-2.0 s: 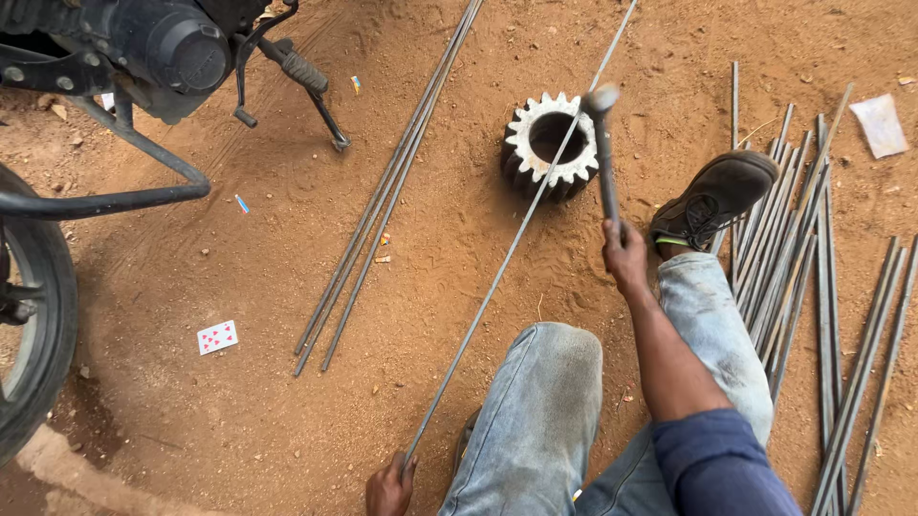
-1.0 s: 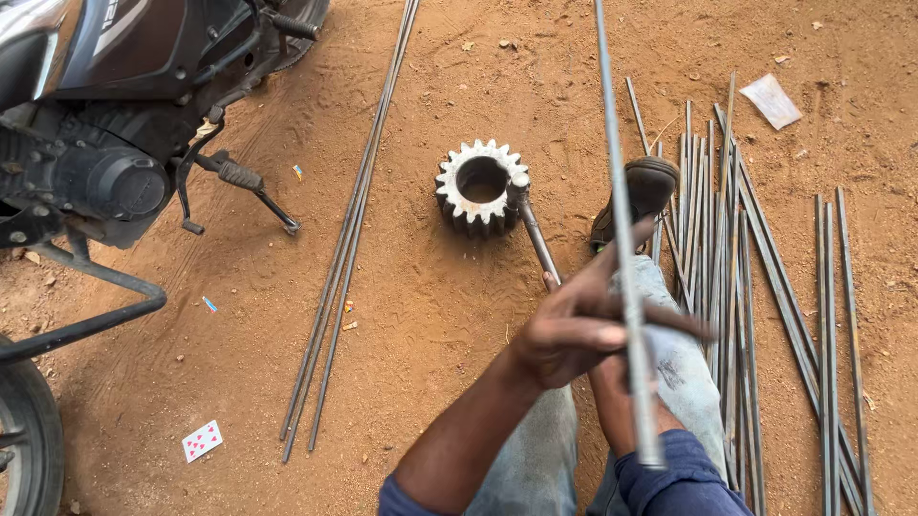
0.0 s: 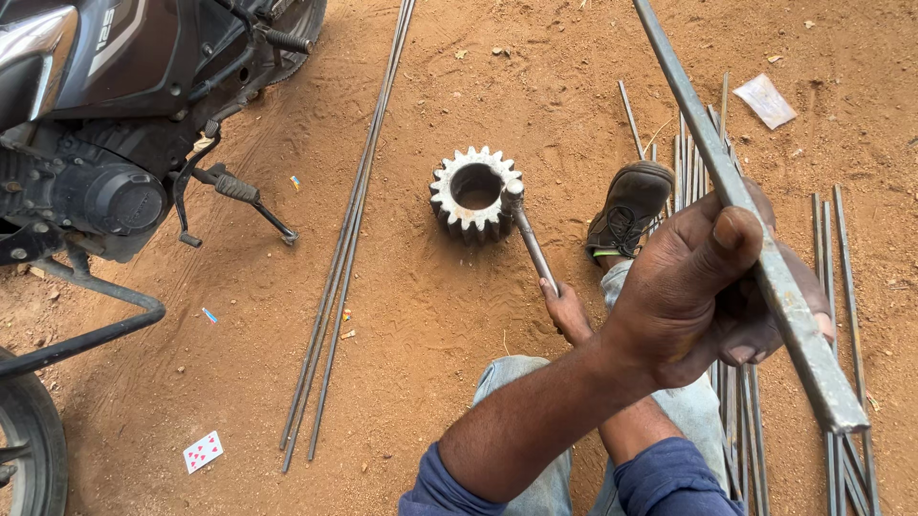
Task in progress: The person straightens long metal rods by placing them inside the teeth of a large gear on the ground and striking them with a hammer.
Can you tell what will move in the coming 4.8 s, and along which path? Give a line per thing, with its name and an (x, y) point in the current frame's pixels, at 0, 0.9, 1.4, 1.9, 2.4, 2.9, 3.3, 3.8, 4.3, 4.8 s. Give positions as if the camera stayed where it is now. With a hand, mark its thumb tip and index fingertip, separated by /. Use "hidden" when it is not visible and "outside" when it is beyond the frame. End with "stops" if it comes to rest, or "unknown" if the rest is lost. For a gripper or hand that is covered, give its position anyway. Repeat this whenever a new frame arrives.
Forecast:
long square metal rod: (734, 198) (493, 212) (483, 279) (490, 262) (527, 227) (691, 217) (715, 195) (670, 179) (491, 214) (498, 229)
metal-handled hammer: (529, 239) (537, 244) (533, 191) (544, 234) (534, 229) (538, 235) (535, 235) (533, 242) (545, 227) (533, 195)
left hand: (723, 220)/(741, 268) (453, 414)/(451, 411) outside (444, 481)/(445, 482) (525, 276)/(542, 264) (691, 273)/(750, 241) (706, 236)/(759, 287) (660, 244)/(697, 290) (460, 396)/(459, 400) (460, 422)/(458, 431)
right hand: (543, 281)/(548, 293) (556, 276)/(547, 300) (547, 251)/(545, 261) (559, 276)/(563, 279) (555, 275)/(557, 288) (553, 278)/(554, 290) (549, 276)/(549, 291) (547, 278)/(547, 296) (559, 267)/(552, 283) (551, 247)/(558, 248)

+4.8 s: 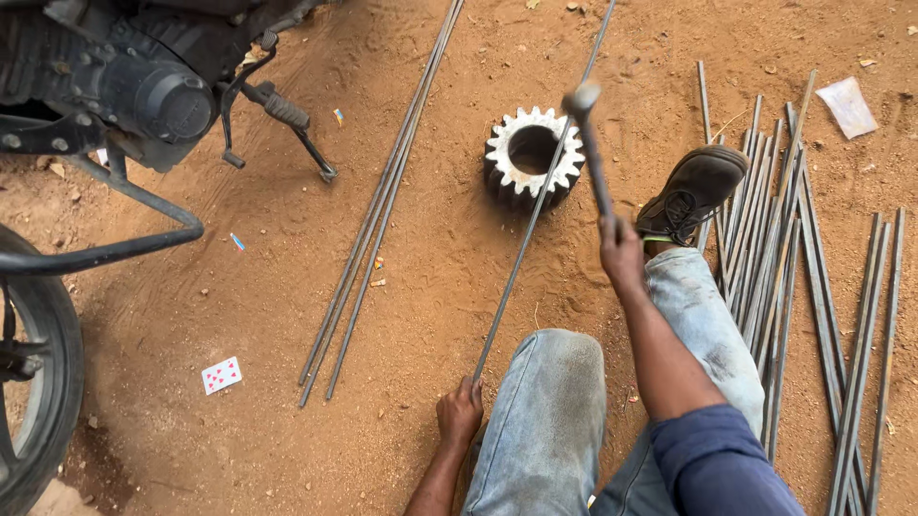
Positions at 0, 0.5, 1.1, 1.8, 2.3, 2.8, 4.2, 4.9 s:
long square metal rod: (544, 193) (538, 186) (552, 184) (722, 52) (862, 273) hidden (538, 275) (425, 277)
metal-handled hammer: (594, 161) (607, 206) (612, 261) (684, 339) (684, 339) (684, 339) (684, 339) (578, 270)
left hand: (478, 380)/(473, 388) (466, 380)/(460, 382) (480, 343)/(473, 353) (520, 299)/(512, 308) (698, 372)/(698, 304) outside (511, 307)/(462, 297) (380, 354)/(368, 361)
right hand: (601, 219)/(606, 221) (595, 253)/(606, 260) (611, 297)/(619, 296) (588, 226)/(556, 235) unknown

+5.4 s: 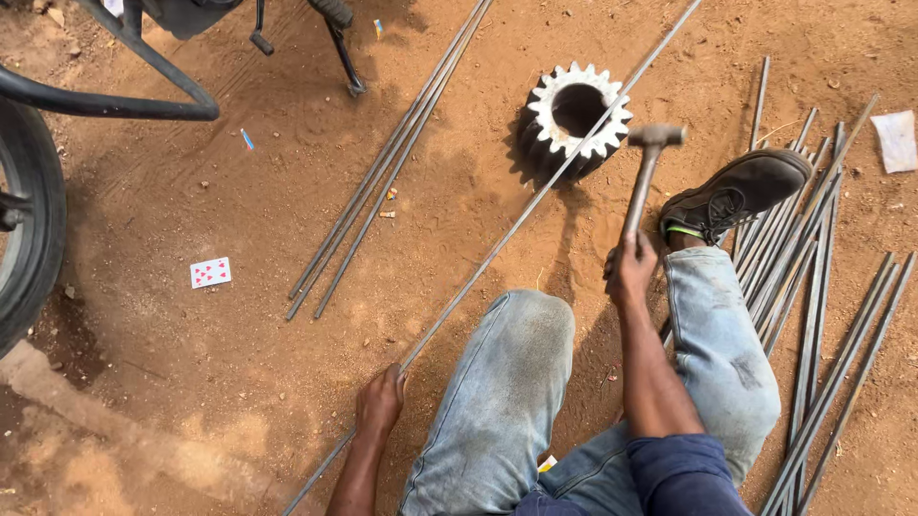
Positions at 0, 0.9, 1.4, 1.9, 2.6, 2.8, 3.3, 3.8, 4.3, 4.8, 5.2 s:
long square metal rod: (495, 251) (505, 223) (599, 203) (513, 195) (503, 238) (507, 236) (512, 231) (621, 99) (573, 147) (580, 142) (646, 139)
metal-handled hammer: (640, 193) (625, 183) (612, 134) (626, 182) (661, 130) (638, 149) (632, 166) (628, 190) (625, 240) stops
left hand: (402, 375)/(398, 369) (462, 270)/(462, 265) (661, 114)/(644, 111) (497, 220)/(497, 195) (442, 313)/(445, 304) (442, 315)/(444, 306) (441, 323)/(443, 314) (534, 223)/(533, 192) (435, 320)/(434, 316) (428, 335)/(424, 339) (541, 280)/(555, 298)
right hand: (626, 234)/(623, 231) (627, 228)/(642, 217) (601, 216)/(607, 217) (620, 226)/(612, 242) (648, 189)/(636, 199) (638, 200)/(631, 217) (634, 212)/(633, 225) (635, 230)/(629, 255) (619, 279)/(629, 274) (627, 258)/(642, 258) (621, 259)/(641, 259)

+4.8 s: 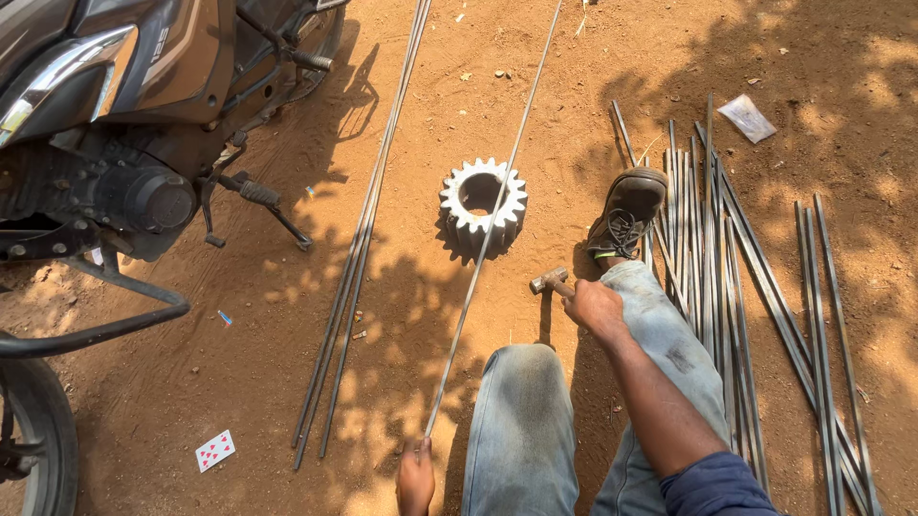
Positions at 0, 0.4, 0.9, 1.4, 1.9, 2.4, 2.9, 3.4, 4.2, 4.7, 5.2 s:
long square metal rod: (492, 219) (518, 209) (690, 161) (712, 158) (725, 138) (532, 203) (489, 254) (501, 215) (474, 306) (495, 229) (513, 240)
metal-handled hammer: (562, 288) (558, 289) (559, 291) (562, 290) (568, 288) (563, 295) (559, 304) (566, 297) (541, 174) (551, 241) (556, 261)
left hand: (424, 437)/(424, 443) (486, 350)/(503, 361) (693, 219)/(745, 248) (724, 224)/(766, 243) (721, 228)/(769, 238) (521, 280)/(524, 298) (438, 461)/(435, 474) (467, 353)/(468, 356) (446, 411)/(446, 412) (450, 396)/(452, 404) (494, 348)/(491, 339)
right hand: (565, 300)/(580, 295) (560, 302)/(578, 296) (562, 305)/(578, 303) (565, 307)/(581, 304) (569, 303)/(586, 303) (567, 315)/(582, 309) (562, 333)/(564, 304) (570, 311)/(566, 317) (561, 225)/(558, 229) (567, 276)/(572, 283) (562, 292)/(568, 301)

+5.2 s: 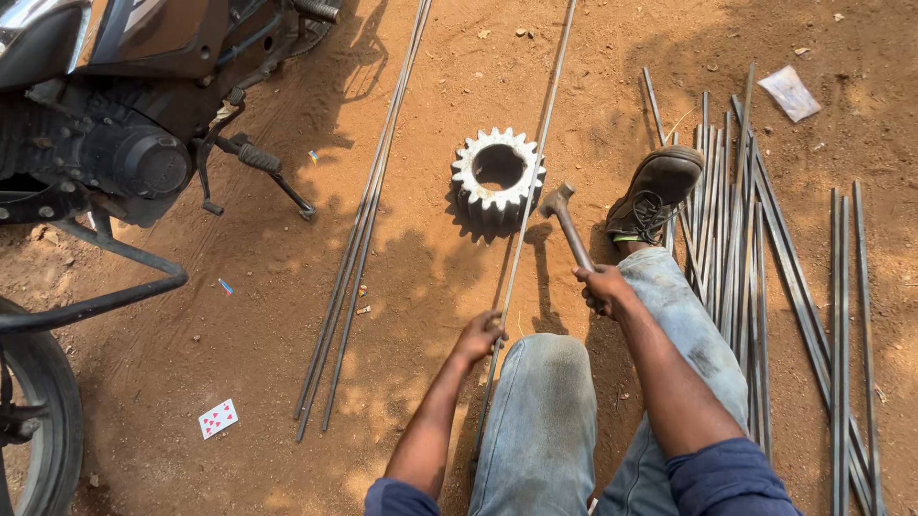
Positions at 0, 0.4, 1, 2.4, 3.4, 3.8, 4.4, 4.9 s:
long square metal rod: (526, 215) (523, 204) (748, 207) (513, 181) (514, 184) (519, 163) (556, 167) (753, 113)
metal-handled hammer: (571, 238) (578, 278) (576, 273) (570, 289) (553, 154) (558, 205) (572, 246) (574, 266)
left hand: (503, 326)/(500, 316) (496, 327)/(503, 334) (767, 298)/(784, 327) (470, 355)/(475, 368) (492, 309)/(488, 312) (498, 273)/(496, 280) (548, 286)/(557, 290) (749, 188)/(806, 214)
right hand: (576, 271)/(581, 280) (595, 303)/(600, 303) (591, 298)/(602, 290) (571, 304)/(569, 314) (575, 208)/(576, 205) (579, 244)/(586, 246) (583, 275)/(588, 285) (580, 281)/(579, 290)

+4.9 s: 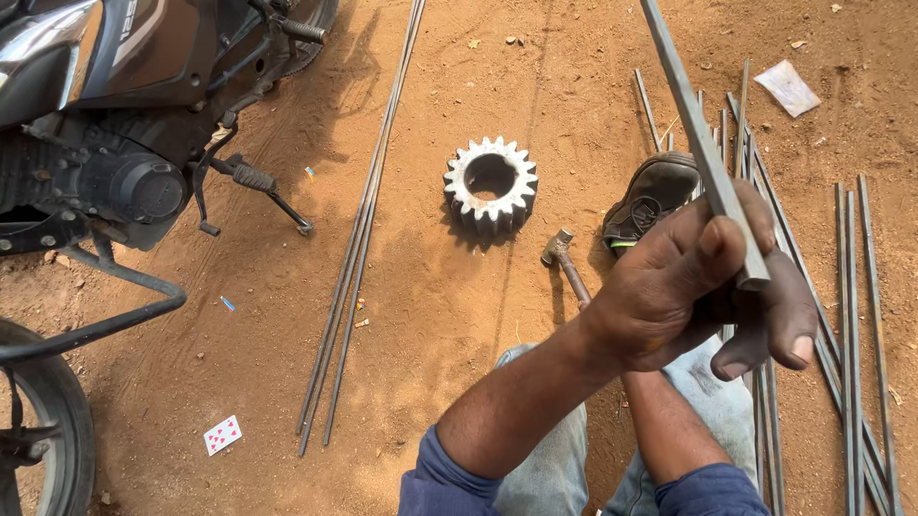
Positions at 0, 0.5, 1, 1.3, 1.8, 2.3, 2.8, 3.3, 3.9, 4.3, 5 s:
long square metal rod: (703, 143) (713, 133) (704, 116) (693, 109) (506, 189) (508, 202) (520, 171) (481, 282) (475, 286) (482, 281) (503, 182)
metal-handled hammer: (571, 275) (569, 273) (570, 274) (569, 274) (565, 273) (571, 276) (576, 269) (561, 178) (549, 180) (560, 155) (550, 226)
left hand: (703, 220)/(761, 245) (727, 218)/(769, 234) (716, 205)/(791, 182) (694, 187)/(749, 268) (500, 271)/(501, 288) (476, 367)/(473, 370) (486, 298)/(484, 298) (454, 352)/(457, 352) (425, 414)/(421, 407) (415, 467)/(417, 462) (466, 327)/(458, 310)
right hand: (577, 290)/(577, 299) (572, 293)/(576, 302) (573, 291)/(578, 300) (573, 292)/(579, 301) (574, 302)/(586, 313) (582, 307)/(595, 312) (586, 291)/(582, 302) (577, 233)/(578, 220) (570, 228)/(568, 224) (575, 212)/(573, 221) (567, 263)/(578, 271)

